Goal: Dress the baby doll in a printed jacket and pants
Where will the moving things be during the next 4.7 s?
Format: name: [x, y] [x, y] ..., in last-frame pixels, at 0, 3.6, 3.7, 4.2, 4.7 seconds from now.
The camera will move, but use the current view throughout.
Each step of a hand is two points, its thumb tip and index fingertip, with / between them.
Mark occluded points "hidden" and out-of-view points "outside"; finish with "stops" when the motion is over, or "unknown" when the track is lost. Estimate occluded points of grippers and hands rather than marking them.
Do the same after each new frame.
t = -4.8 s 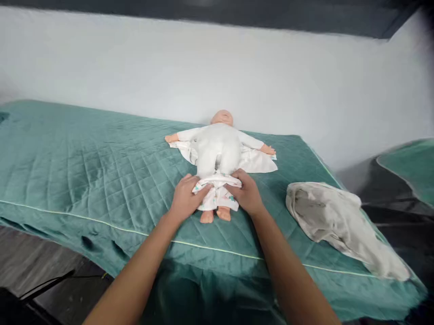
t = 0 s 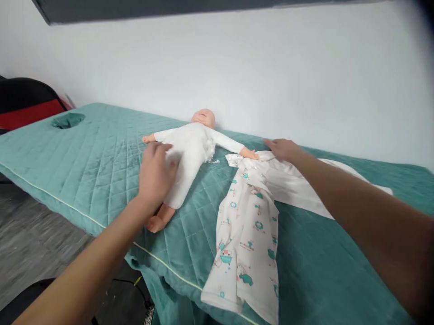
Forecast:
baby doll: [189, 149] [200, 163] stops
left hand: [181, 160]/[174, 147] outside outside outside/[407, 282] [363, 271]/[350, 245]

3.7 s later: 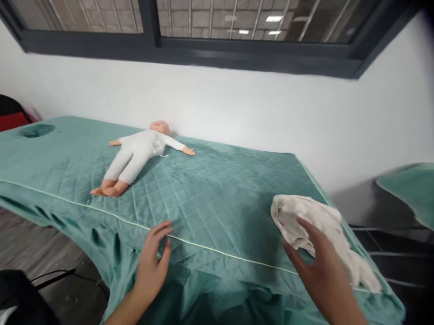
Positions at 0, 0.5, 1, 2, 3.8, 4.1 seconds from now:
cream printed baby jacket: [295, 219] [274, 212] [231, 211] [238, 204] [239, 190] [224, 190]
cream pants with pastel print: [342, 248] [305, 210] [240, 195] [335, 239] [351, 235] [351, 235]
left hand: [169, 239]/[173, 228] [232, 198]/[235, 191] [215, 187]/[220, 183] [210, 185]/[215, 182] [196, 152]/[185, 153] [199, 161]/[201, 157]
right hand: [283, 240]/[293, 219] [281, 213]/[278, 203] [246, 193]/[243, 187] [353, 236]/[348, 219] [279, 164]/[280, 162] [247, 173]/[246, 164]

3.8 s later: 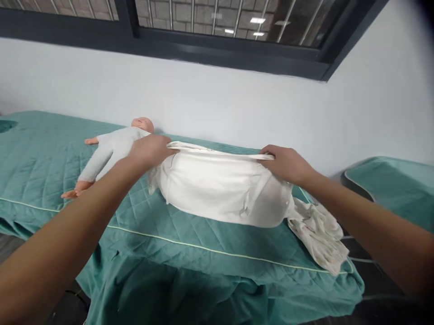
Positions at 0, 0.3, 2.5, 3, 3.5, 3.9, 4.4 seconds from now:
baby doll: [120, 144] [120, 144] [160, 131] [212, 165] [208, 172] stops
cream printed baby jacket: [220, 185] [207, 187] [189, 162] [189, 162] [180, 172] [182, 172] [179, 169]
left hand: [179, 149]/[168, 150] [183, 158]/[185, 154] [143, 126]/[156, 133] [197, 160]/[203, 166] [181, 160]/[182, 157] [174, 151]/[177, 151] [171, 143]/[170, 145]
right hand: [259, 159]/[260, 157] [230, 168]/[229, 160] [171, 100]/[191, 96] [219, 140]/[232, 137] [184, 154]/[184, 149] [183, 150]/[188, 148] [183, 154]/[191, 155]

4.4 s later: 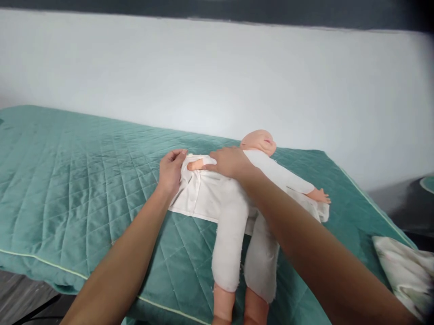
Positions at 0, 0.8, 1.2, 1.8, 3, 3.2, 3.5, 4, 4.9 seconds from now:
baby doll: [245, 194] [261, 195] [261, 195] [261, 195] [261, 195] [261, 195] [261, 195] [237, 190] [232, 191]
cream printed baby jacket: [203, 194] [209, 193] [213, 189] [282, 220] [273, 216] [273, 218] [273, 218] [273, 218] [277, 213]
left hand: [188, 151]/[187, 152] [209, 165]/[204, 160] [228, 156]/[226, 165] [260, 163]/[259, 175] [245, 207]/[245, 207] [251, 183]/[246, 170] [283, 160]/[282, 154] [275, 172]/[278, 167] [271, 170]/[277, 165]
right hand: [204, 165]/[214, 164] [263, 151]/[260, 150] [288, 171]/[283, 173] unknown

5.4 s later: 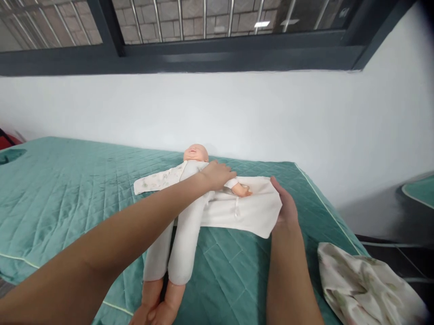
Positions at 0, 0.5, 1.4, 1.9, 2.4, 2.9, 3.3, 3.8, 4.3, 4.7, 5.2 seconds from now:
baby doll: [189, 197] [188, 198] [186, 199] [186, 199] [190, 194] [184, 189] stops
cream printed baby jacket: [241, 209] [231, 203] [190, 192] [190, 192] [195, 188] [198, 181] [202, 181] [194, 181] [194, 183] [191, 183] [189, 182]
right hand: [268, 176]/[253, 181] [232, 186]/[228, 169] [218, 190]/[216, 180] [231, 221]/[234, 214] [220, 183]/[218, 182] [217, 186]/[223, 180] [220, 196]/[231, 191] [215, 217]/[220, 199] [220, 214]/[226, 205] [218, 219]/[212, 200] [209, 205]/[208, 201]

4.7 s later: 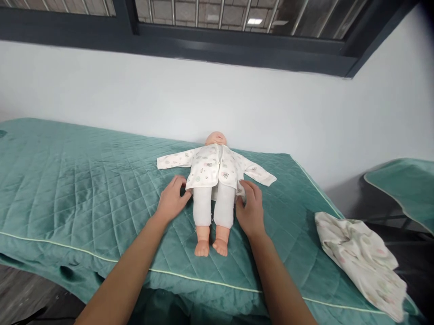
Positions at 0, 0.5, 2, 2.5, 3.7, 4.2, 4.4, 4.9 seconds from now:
cream pants with pastel print: [359, 257] [359, 257] [349, 272] hidden hidden hidden hidden hidden
left hand: [189, 189]/[190, 187] [198, 184]/[199, 184] [245, 299]/[243, 254] [166, 212]/[175, 189] unknown
right hand: [243, 198]/[238, 182] [235, 186]/[233, 183] [325, 217]/[325, 214] unknown

